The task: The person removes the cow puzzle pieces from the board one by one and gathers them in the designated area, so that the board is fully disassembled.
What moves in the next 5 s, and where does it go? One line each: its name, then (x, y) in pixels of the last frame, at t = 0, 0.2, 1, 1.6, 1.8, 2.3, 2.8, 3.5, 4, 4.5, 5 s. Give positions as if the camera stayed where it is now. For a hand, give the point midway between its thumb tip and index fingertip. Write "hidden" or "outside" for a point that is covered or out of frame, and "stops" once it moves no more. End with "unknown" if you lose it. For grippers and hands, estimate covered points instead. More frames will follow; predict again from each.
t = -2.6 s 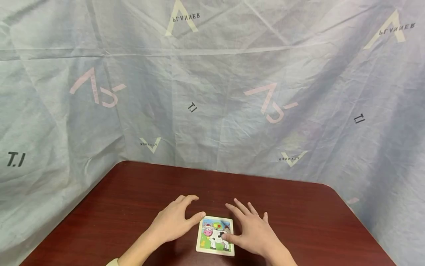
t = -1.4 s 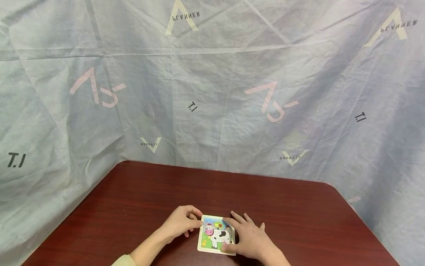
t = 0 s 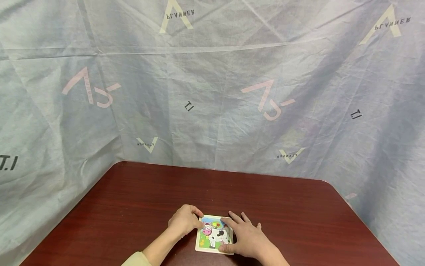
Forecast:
blue puzzle piece with cow's red hat: (207, 222) (207, 222) (207, 220) (206, 219) (205, 218) (198, 217) (189, 215) (175, 211) (165, 210) (159, 210) (158, 211)
left hand: (206, 222) (206, 222) (206, 219) (207, 217) (206, 216) (198, 213) (190, 211) (175, 207) (165, 206) (159, 206) (158, 206)

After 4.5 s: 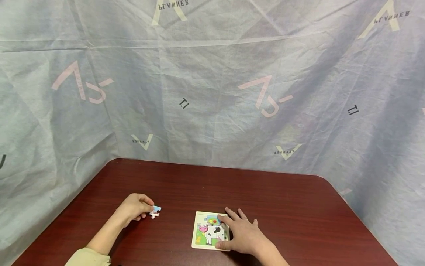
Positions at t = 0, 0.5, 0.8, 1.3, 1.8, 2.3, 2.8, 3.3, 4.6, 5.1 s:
left hand: (155, 207) (154, 208) (155, 208) (186, 215) (200, 217) (207, 218) (210, 221) stops

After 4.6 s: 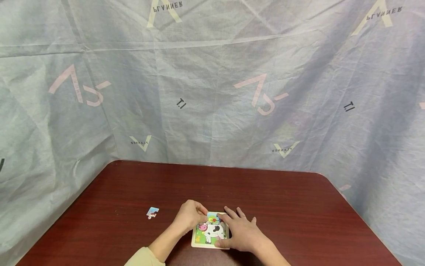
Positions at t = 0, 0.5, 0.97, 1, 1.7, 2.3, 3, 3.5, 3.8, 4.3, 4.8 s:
blue, green and yellow puzzle piece: (212, 217) (211, 218) (212, 218) (212, 218) (210, 214) (200, 211) (185, 212) (177, 213) (175, 213) (173, 213) (170, 212)
left hand: (210, 218) (208, 219) (209, 219) (209, 219) (209, 215) (198, 210) (183, 210) (175, 211) (173, 211) (171, 211) (169, 210)

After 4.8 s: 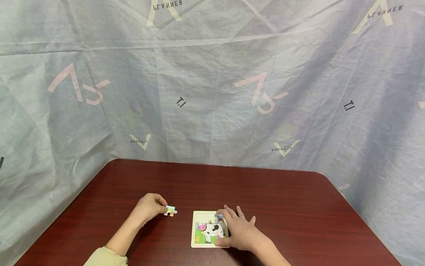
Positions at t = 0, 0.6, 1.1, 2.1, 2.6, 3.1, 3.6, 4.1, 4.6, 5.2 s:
blue puzzle piece with windmill: (220, 218) (220, 218) (220, 218) (220, 218) (220, 218) (220, 217) (221, 216) (220, 215) (220, 216) (213, 211)
left hand: (168, 209) (177, 207) (199, 213) (215, 217) (216, 216) (217, 217) (221, 217) (221, 217) (220, 217) (213, 209)

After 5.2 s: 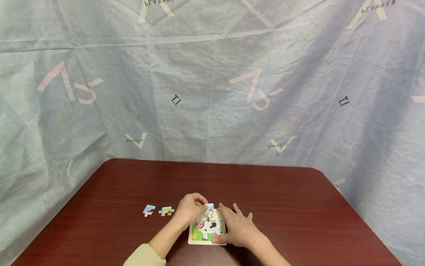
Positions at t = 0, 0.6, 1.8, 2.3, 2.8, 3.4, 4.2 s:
blue puzzle piece with windmill: (209, 209) (192, 207) (184, 212) hidden hidden hidden hidden
left hand: (209, 207) (192, 204) (187, 207) (198, 221) stops

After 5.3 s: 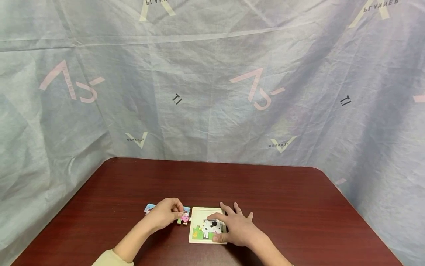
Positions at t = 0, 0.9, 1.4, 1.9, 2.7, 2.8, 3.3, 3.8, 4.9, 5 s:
puzzle piece with pink cow snout: (184, 219) (159, 219) (150, 220) (143, 222) stops
left hand: (184, 214) (159, 215) (150, 216) (143, 218) (145, 217) (146, 216) (154, 213) (170, 213) (205, 221) (207, 221)

